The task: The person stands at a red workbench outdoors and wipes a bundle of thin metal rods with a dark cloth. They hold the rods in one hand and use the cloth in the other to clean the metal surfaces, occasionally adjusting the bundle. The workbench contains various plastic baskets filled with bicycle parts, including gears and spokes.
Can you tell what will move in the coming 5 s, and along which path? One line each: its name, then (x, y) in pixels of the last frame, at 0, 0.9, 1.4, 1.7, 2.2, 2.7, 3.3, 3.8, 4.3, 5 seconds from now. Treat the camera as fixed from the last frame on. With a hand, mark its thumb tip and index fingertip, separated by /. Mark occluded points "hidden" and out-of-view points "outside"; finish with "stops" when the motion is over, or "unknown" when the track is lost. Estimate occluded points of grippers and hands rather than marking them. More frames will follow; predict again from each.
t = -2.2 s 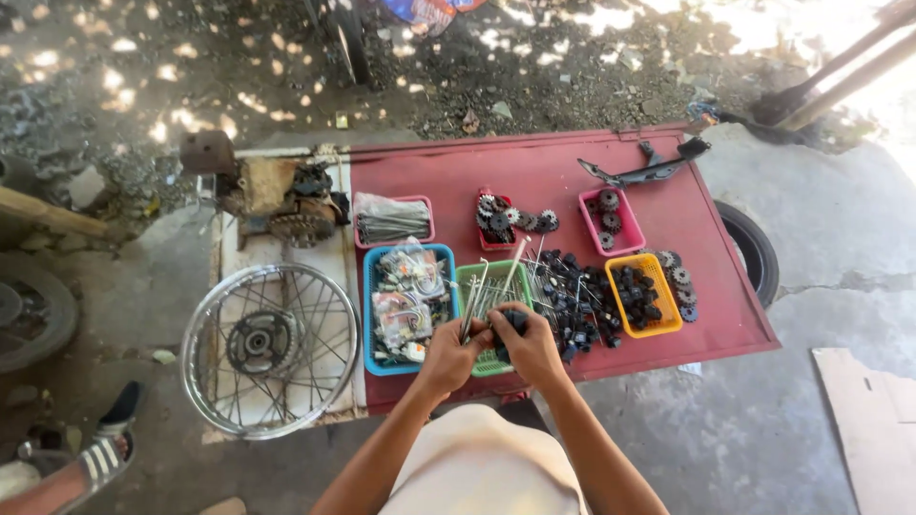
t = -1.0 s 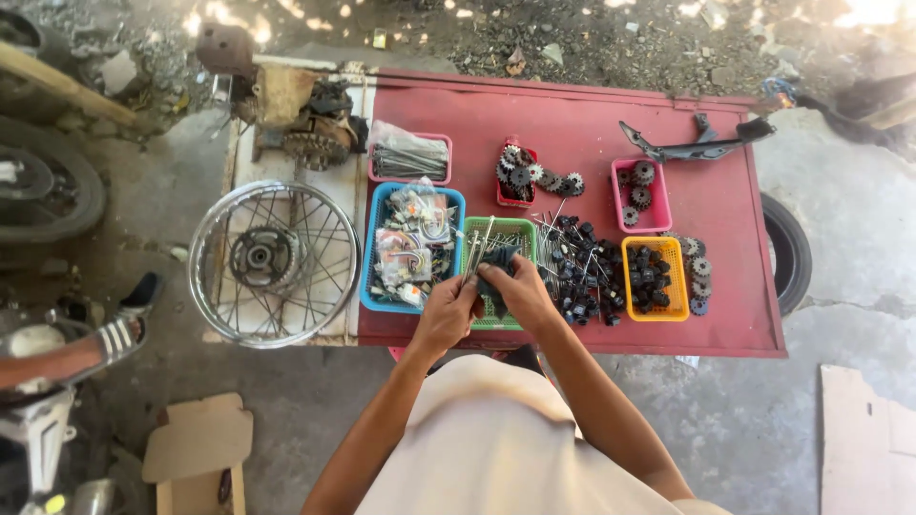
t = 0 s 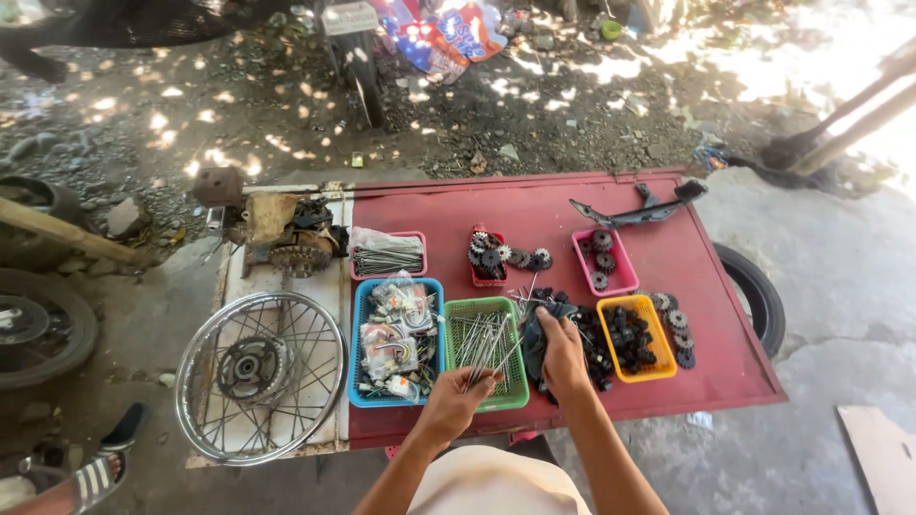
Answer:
dark cloth: (540, 329) (536, 304) (519, 320) (501, 348) (567, 293) (540, 303) (470, 340) (498, 354) (572, 313) (521, 325)
bundle of thin metal spokes: (485, 355) (480, 339) (464, 330) (467, 325) (508, 326) (489, 333) (434, 320) (471, 321) (514, 343) (476, 347)
left hand: (494, 384)/(502, 377) (500, 368)/(503, 369) (470, 362)/(470, 367) (485, 362)/(480, 362) (521, 356)/(525, 359) (507, 353)/(511, 358) (450, 357)/(446, 357) (484, 366)/(478, 363) (530, 375)/(533, 381) (499, 379)/(501, 382)
right hand: (545, 313)/(532, 317) (540, 288)/(529, 296) (523, 305)/(511, 302) (508, 333)/(497, 328) (573, 278)/(564, 282) (540, 289)/(526, 293) (470, 325)/(462, 327) (502, 341)/(489, 335) (576, 298)/(568, 299) (520, 311)/(508, 315)

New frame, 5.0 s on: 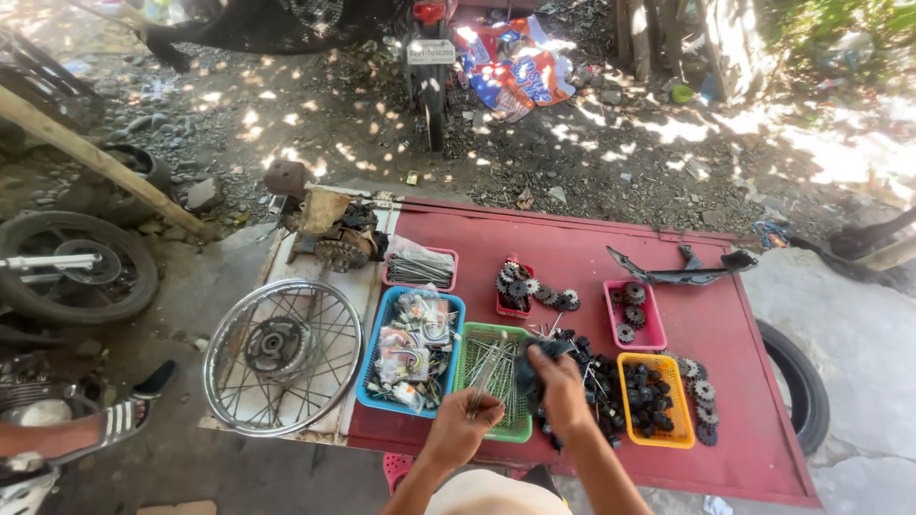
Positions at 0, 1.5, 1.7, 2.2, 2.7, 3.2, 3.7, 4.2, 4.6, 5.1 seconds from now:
dark cloth: (535, 365) (539, 403) (563, 381) (496, 389) (534, 380) (566, 362) (551, 393) (519, 404) (540, 385) (556, 385)
bundle of thin metal spokes: (485, 376) (518, 375) (524, 391) (478, 356) (480, 381) (515, 369) (515, 378) (491, 372) (480, 393) (493, 388)
left hand: (501, 414)/(502, 417) (524, 422)/(528, 418) (535, 426)/(536, 432) (476, 399)/(478, 396) (480, 419)/(481, 424) (526, 415)/(521, 416) (540, 418)/(534, 420) (509, 419)/(501, 413) (481, 429)/(484, 436) (501, 426)/(495, 433)
right hand: (536, 350)/(524, 352) (538, 394)/(528, 398) (565, 366)/(552, 370) (494, 379)/(487, 381) (546, 368)/(532, 369) (571, 357)/(564, 351) (556, 385)/(540, 378) (523, 397)/(513, 397) (551, 377)/(544, 369) (565, 373)/(555, 363)

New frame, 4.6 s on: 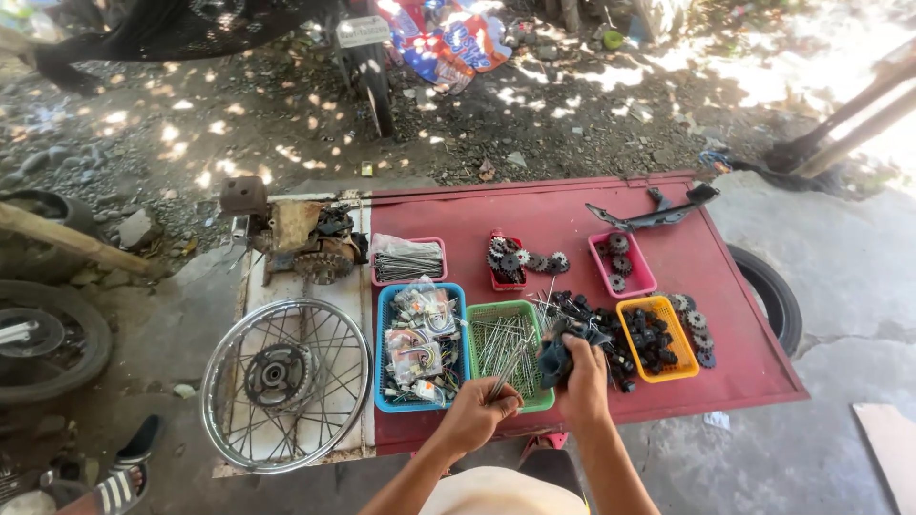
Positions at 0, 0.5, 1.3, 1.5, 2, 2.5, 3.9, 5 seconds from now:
dark cloth: (561, 349) (577, 345) (592, 323) (565, 358) (551, 342) (561, 349) (547, 352) (564, 373)
bundle of thin metal spokes: (507, 369) (519, 362) (550, 376) (527, 367) (497, 371) (504, 361) (490, 373) (535, 355)
left hand: (515, 404)/(520, 410) (535, 396)/(531, 404) (574, 405)/(578, 406) (550, 397)/(549, 396) (507, 407)/(505, 415) (525, 397)/(521, 403) (502, 412)/(502, 416) (561, 400)/(560, 392)
right hand: (571, 339)/(561, 333) (584, 333)/(571, 325) (598, 311)/(585, 303) (560, 347)/(549, 344) (560, 330)/(549, 323) (565, 335)/(554, 327) (554, 337)/(548, 333) (563, 368)/(553, 370)

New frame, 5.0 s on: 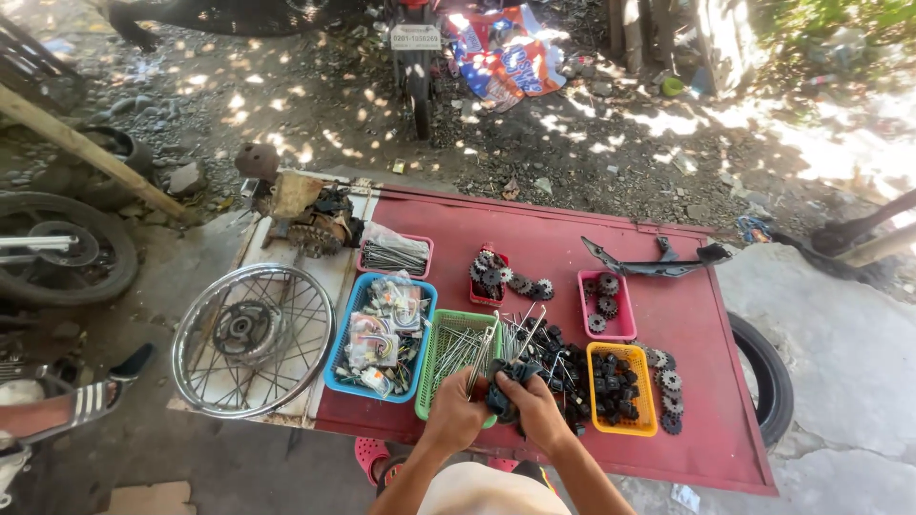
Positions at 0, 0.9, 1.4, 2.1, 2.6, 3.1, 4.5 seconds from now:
dark cloth: (507, 385) (475, 388) (482, 419) (536, 372) (497, 387) (518, 342) (579, 326)
bundle of thin metal spokes: (479, 359) (440, 372) (424, 387) (492, 384) (469, 365) (450, 379) (503, 379)
left hand: (490, 408)/(490, 400) (453, 398)/(453, 404) (424, 405)/(437, 413) (496, 400)/(504, 429) (491, 393)/(489, 397) (455, 417)/(455, 423) (511, 408)/(520, 414)
right hand: (505, 379)/(498, 379) (460, 376)/(459, 373) (472, 412)/(476, 427) (533, 358)/(530, 365) (491, 379)/(490, 385) (530, 327)/(519, 321) (583, 309)/(577, 305)

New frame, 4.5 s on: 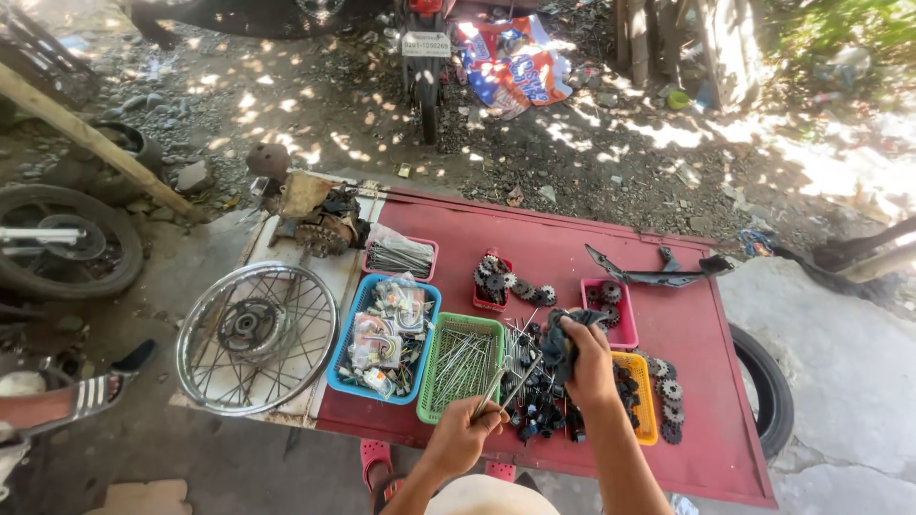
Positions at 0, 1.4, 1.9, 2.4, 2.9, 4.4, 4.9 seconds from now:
dark cloth: (564, 338) (508, 363) (519, 376) (534, 344) (459, 387) (482, 393) (455, 389)
bundle of thin metal spokes: (490, 391) (469, 357) (486, 360) (458, 379) (421, 375) (449, 379) (441, 362)
left hand: (498, 419)/(506, 425) (466, 392)/(464, 397) (506, 402)/(491, 406) (461, 410)/(463, 418) (423, 408)/(415, 414) (460, 414)/(458, 417) (441, 395)/(441, 400)
right hand: (568, 321)/(562, 317) (512, 345)/(507, 342) (522, 360)/(513, 364) (540, 332)/(538, 327) (461, 373)/(456, 371) (481, 383)/(478, 377) (459, 379)/(453, 379)

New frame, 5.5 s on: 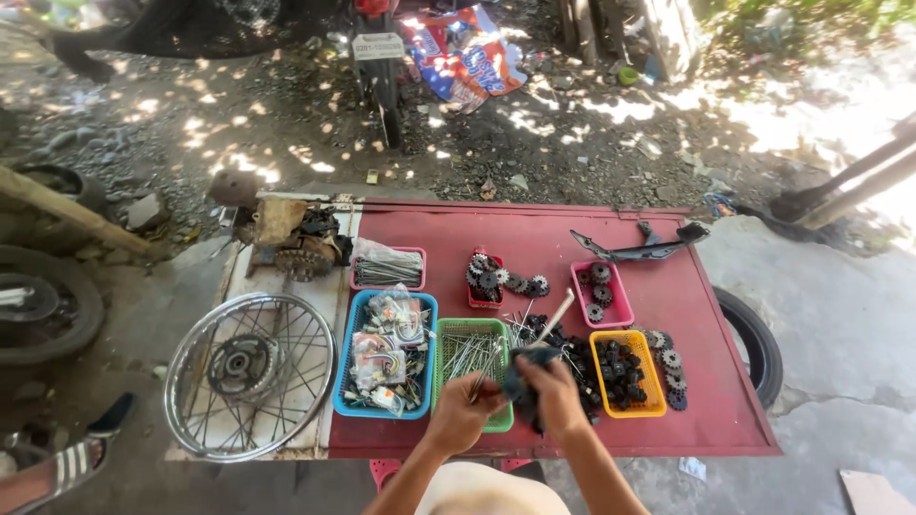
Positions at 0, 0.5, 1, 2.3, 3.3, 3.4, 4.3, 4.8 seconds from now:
dark cloth: (525, 372) (562, 337) (527, 349) (563, 336) (475, 384) (455, 402) (524, 392) (511, 375)
bundle of thin metal spokes: (484, 369) (492, 385) (451, 383) (491, 397) (437, 372) (443, 369) (485, 387) (460, 381)
left hand: (503, 401)/(498, 404) (517, 417)/(511, 424) (473, 422)/(463, 425) (518, 424)/(510, 430) (453, 413)/(443, 415) (437, 406)/(438, 411) (510, 418)/(503, 422) (489, 415)/(479, 416)
right hand: (525, 364)/(517, 357) (560, 320)/(548, 323) (529, 334)/(523, 332) (561, 320)/(557, 318) (477, 368)/(474, 367) (454, 393)/(452, 396) (516, 382)/(513, 379) (507, 361)/(498, 362)

